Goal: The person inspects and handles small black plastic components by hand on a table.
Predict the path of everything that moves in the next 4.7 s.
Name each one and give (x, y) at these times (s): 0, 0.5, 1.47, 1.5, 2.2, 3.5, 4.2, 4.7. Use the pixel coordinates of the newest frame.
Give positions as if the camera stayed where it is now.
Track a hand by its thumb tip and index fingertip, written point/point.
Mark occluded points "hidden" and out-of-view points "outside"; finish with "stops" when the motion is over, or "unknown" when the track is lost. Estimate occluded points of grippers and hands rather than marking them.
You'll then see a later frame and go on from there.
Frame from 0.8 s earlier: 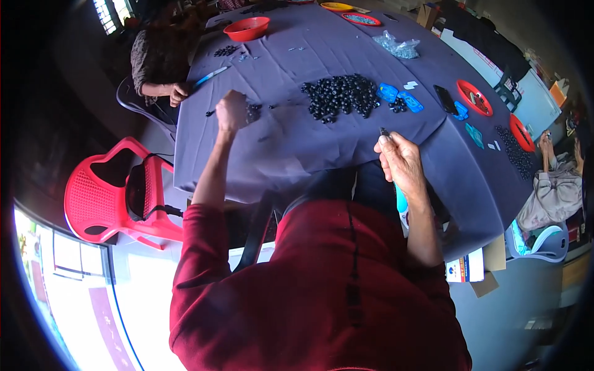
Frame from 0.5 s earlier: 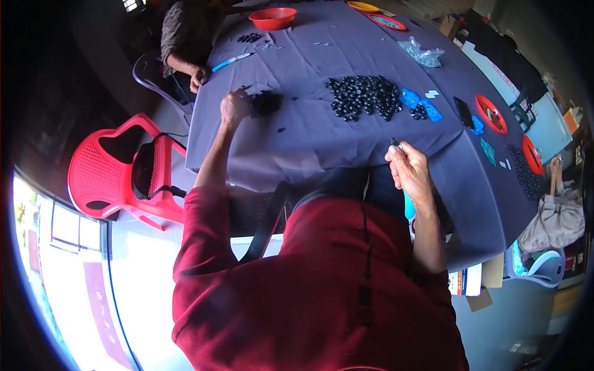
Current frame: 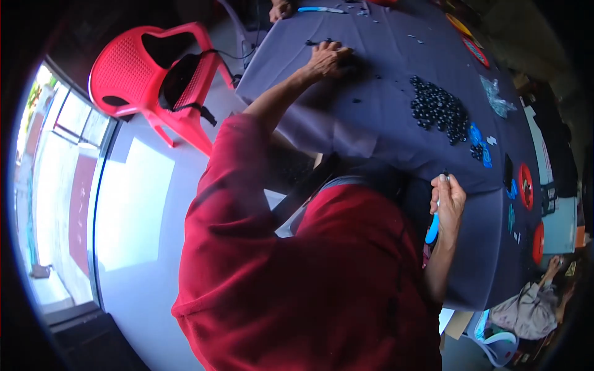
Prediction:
blue-handled hand tool: (432, 227) (425, 226) (420, 228) stops
small bunch of black plastic components: (348, 63) (351, 66) (346, 66) (346, 66) (346, 66) (346, 66) (345, 72) (304, 97)
left hand: (349, 68)/(348, 51) (342, 74)/(348, 61) (285, 118)/(292, 107) (286, 121)/(293, 109) (331, 52)/(334, 41) (301, 118)/(307, 100) (339, 73)/(346, 65) (293, 104)/(301, 94)
right hand: (444, 174)/(436, 184) (431, 174)/(424, 185) (420, 179)/(415, 191) (420, 179)/(415, 191) (420, 181)/(416, 193) (415, 184)/(411, 195) stops

